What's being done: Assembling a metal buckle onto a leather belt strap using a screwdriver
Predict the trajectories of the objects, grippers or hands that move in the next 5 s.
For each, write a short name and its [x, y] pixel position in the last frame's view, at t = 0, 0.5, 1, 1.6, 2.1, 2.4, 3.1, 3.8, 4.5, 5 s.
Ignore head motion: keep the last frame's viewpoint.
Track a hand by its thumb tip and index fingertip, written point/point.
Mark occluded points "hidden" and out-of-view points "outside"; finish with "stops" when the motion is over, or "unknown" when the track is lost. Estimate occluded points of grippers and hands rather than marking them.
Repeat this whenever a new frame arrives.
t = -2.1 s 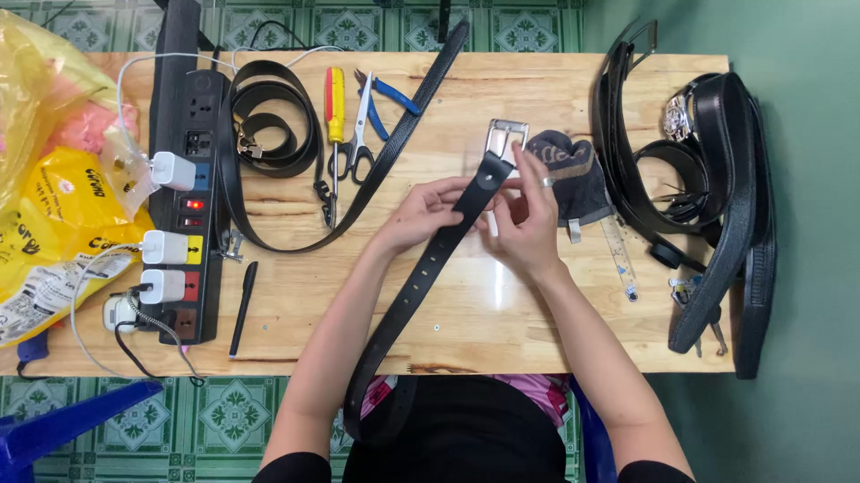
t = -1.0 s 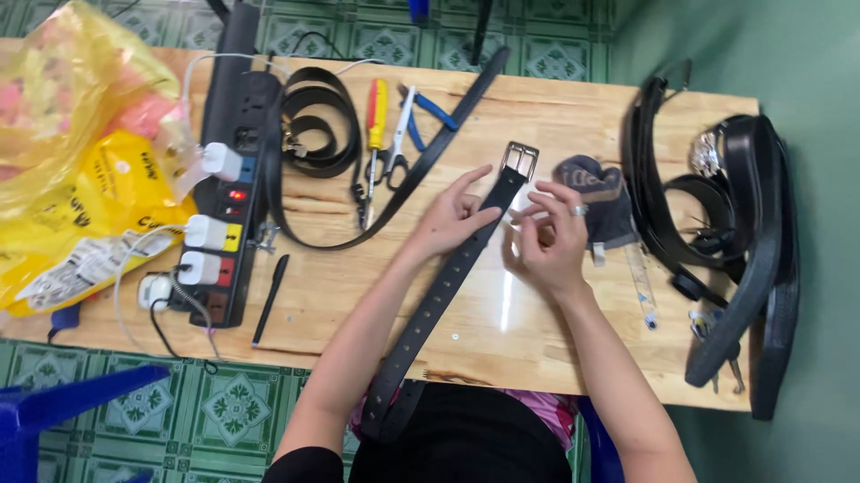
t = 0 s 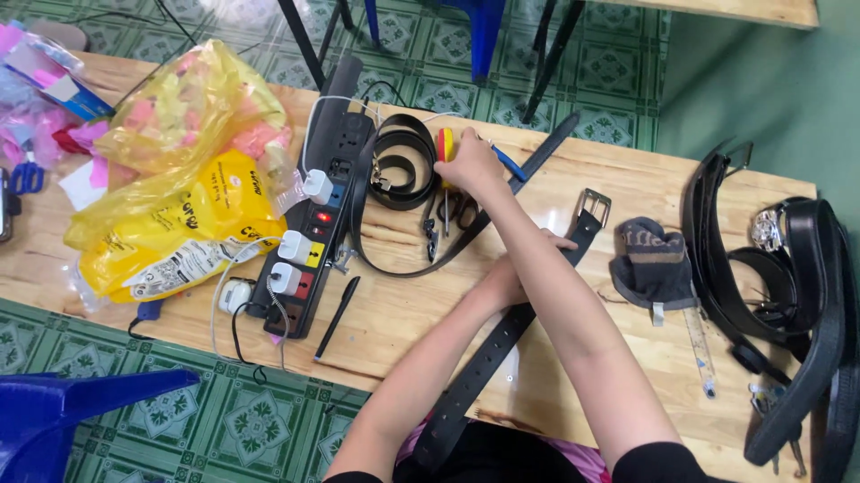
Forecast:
metal buckle with black leather tab: [590, 213] [591, 220] [586, 224] [597, 235] [592, 242] [596, 246] [592, 247] [588, 245] stops
yellow and red screwdriver: [445, 161] [447, 162] [503, 129] [676, 264] [646, 272] [636, 267] [622, 261] [600, 249] [601, 256] [599, 239]
left hand: [539, 268]/[541, 243] [543, 274]/[544, 252] [557, 285]/[554, 268] [571, 294]/[573, 255] [574, 283]/[585, 262] [578, 284]/[586, 254] [573, 290]/[582, 258] [572, 291]/[578, 263] [571, 289]/[582, 262] [569, 288]/[578, 255]
right hand: [439, 167]/[462, 141] [441, 167]/[456, 164] [498, 146]/[510, 121] [667, 267]/[721, 255] [638, 279]/[680, 261] [628, 274]/[667, 256] [604, 265]/[656, 257] [587, 261]/[599, 261] [580, 259]/[589, 257] [586, 257]/[585, 253]

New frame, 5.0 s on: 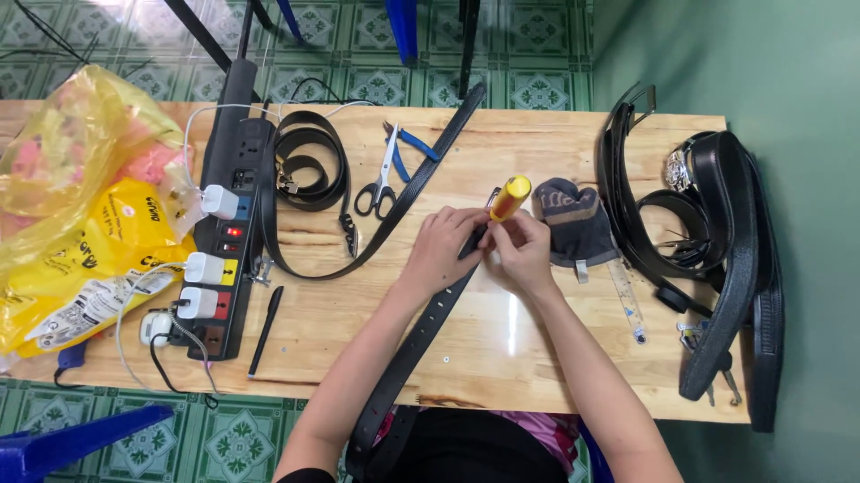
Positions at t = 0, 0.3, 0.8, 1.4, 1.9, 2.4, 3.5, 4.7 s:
metal buckle with black leather tab: [492, 204] [489, 207] [506, 203] [495, 208] [497, 206] [502, 219] [506, 214] [525, 221]
yellow and red screwdriver: [507, 201] [502, 206] [495, 200] [540, 210] [547, 226] [576, 198] [536, 207] [506, 215]
left hand: [484, 255]/[487, 221] [487, 256]/[478, 218] [490, 255]/[482, 220] [494, 253]/[481, 218] [491, 252]/[479, 218] [493, 245]/[487, 234] [495, 248]/[496, 238] [489, 246]/[488, 243]
right hand: [490, 222]/[486, 218] [487, 218]/[492, 216] [477, 224]/[491, 212] [488, 217]/[494, 199] [490, 217]/[486, 197] [533, 203]/[539, 184] [499, 217]/[510, 188] [485, 224]/[491, 209]

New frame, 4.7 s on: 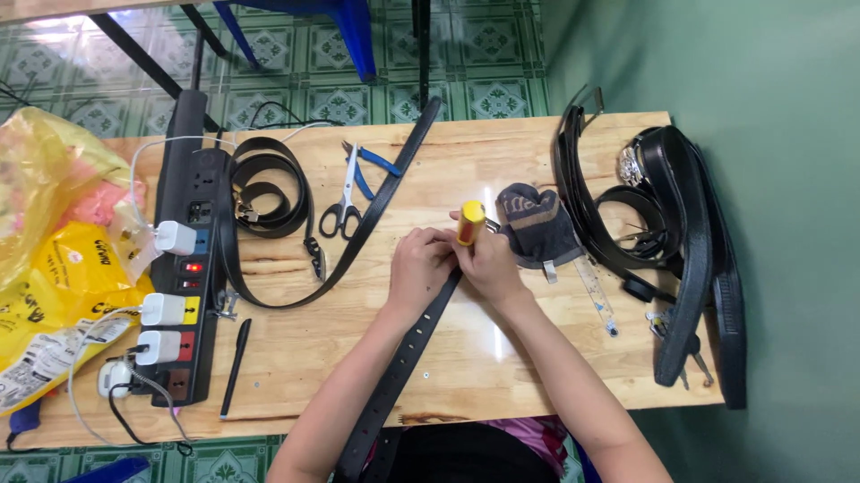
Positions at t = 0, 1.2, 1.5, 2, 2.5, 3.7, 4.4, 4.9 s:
black perforated leather belt strap: [408, 352] [401, 355] [399, 340] [399, 337] [398, 334] [397, 339] stops
metal buckle with black leather tab: [489, 228] [480, 215] [478, 211] [468, 213] [459, 215] [457, 216] [455, 218] hidden
yellow and red screwdriver: [469, 224] [476, 217] [453, 183] [459, 190] [465, 198] [464, 201] [469, 200] [460, 204]
left hand: [457, 256]/[455, 253] [456, 252]/[457, 248] [455, 238]/[453, 232] stops
right hand: [449, 234]/[453, 219] [450, 238]/[462, 191] [441, 191]/[447, 165] [457, 180]/[455, 163] [461, 167]/[459, 138] [452, 198]/[434, 163] [446, 177]/[456, 155] [442, 191]/[443, 162]

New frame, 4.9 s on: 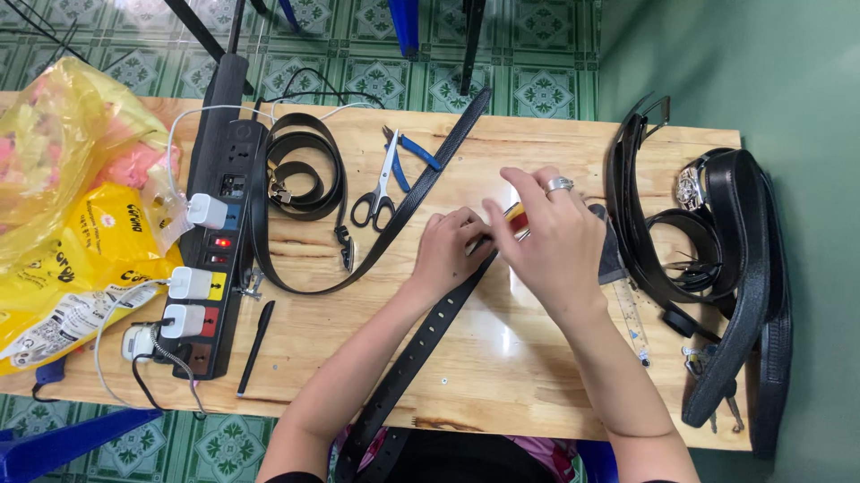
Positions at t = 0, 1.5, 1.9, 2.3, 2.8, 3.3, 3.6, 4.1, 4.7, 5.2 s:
black perforated leather belt strap: [421, 346] [420, 347] [429, 334] [431, 336] [424, 346] [421, 351] [420, 350] [420, 350] [419, 354] [435, 334]
yellow and red screwdriver: [516, 220] [506, 196] [556, 191] [610, 182] [606, 177] [597, 169] [597, 170] [594, 171] [594, 171] [577, 164]
left hand: [489, 242]/[492, 237] [494, 246]/[488, 237] [502, 244]/[496, 235] [506, 236]/[504, 235] [507, 239]/[509, 235] [506, 238]/[503, 236] [502, 237]/[504, 234] [493, 232]/[504, 224] [480, 230]/[495, 219] [487, 229]/[496, 217]
right hand: [498, 203]/[504, 172] [480, 207]/[504, 158] [517, 217]/[514, 220] [555, 214]/[550, 211] [549, 212]/[546, 208] [546, 209]/[541, 205] [546, 209]/[541, 205] [546, 210]/[539, 204] [544, 213]/[538, 207] [538, 210]/[535, 199]

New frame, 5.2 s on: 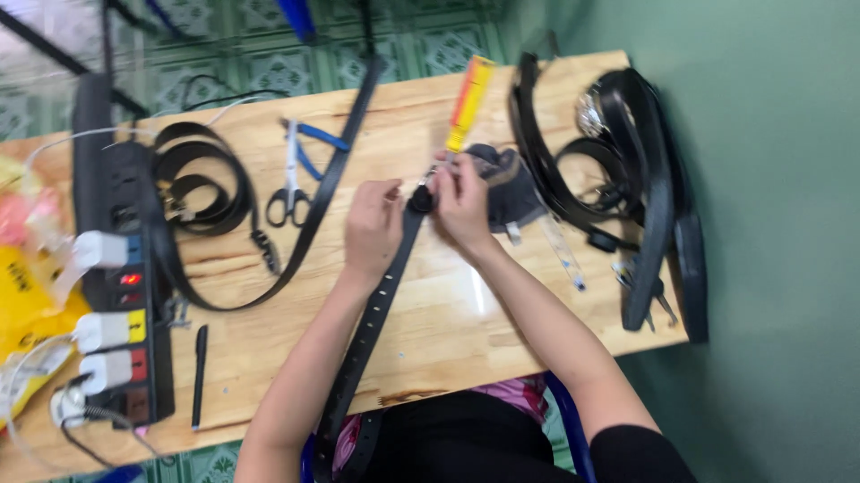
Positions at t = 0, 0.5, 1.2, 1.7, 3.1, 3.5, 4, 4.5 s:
black perforated leather belt strap: [374, 319] [374, 319] [374, 319] [373, 327] [352, 327] stops
yellow and red screwdriver: [465, 113] [445, 109] [450, 110] [473, 109] [444, 277] [398, 265] stops
left hand: [395, 198]/[400, 183] [545, 260]/[559, 241] [558, 245]/[571, 240] [433, 218]/[417, 181] [380, 214]/[347, 180] [366, 201]/[324, 178] [357, 204]/[305, 174] [357, 204]/[325, 180]
right hand: [441, 167]/[435, 157] [436, 168]/[436, 159] [441, 165]/[439, 158] [452, 164]/[448, 158] [472, 306]/[472, 304] [417, 291]/[427, 294] [426, 249]/[427, 242] [420, 223]/[400, 204]

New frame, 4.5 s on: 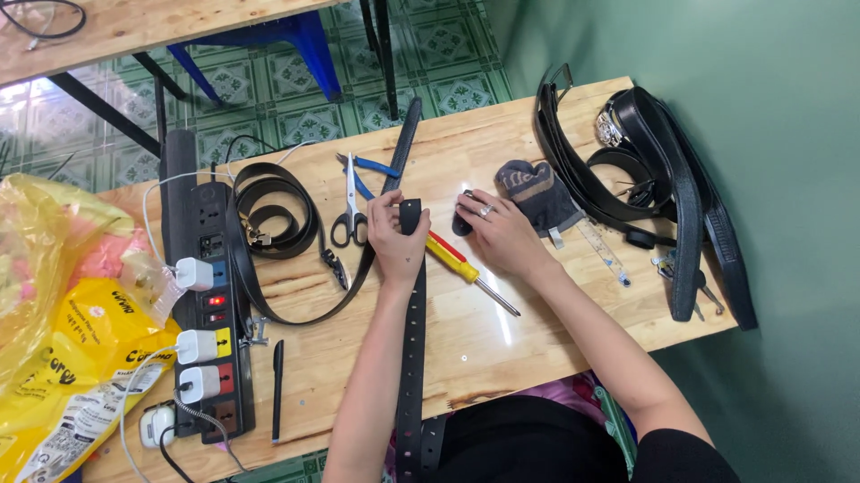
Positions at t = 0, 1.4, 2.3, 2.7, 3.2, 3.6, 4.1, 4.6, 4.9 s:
metal buckle with black leather tab: [465, 215] [460, 202] [461, 208] [462, 205] [468, 195] stops
left hand: [424, 213]/[398, 193] [460, 220]/[448, 193] [450, 218]/[444, 201] [450, 220]/[441, 199] [437, 210]/[430, 191] [435, 205]/[420, 192] [437, 202]/[419, 192] [602, 267]/[636, 239] [629, 247]/[649, 231]
right hand: [477, 228]/[458, 213] [463, 204]/[447, 186] [462, 212]/[456, 200] [463, 213]/[460, 198] [475, 204]/[479, 176] [465, 208]/[471, 179] [474, 209]/[477, 175] [480, 208]/[477, 176] [485, 208]/[483, 175]

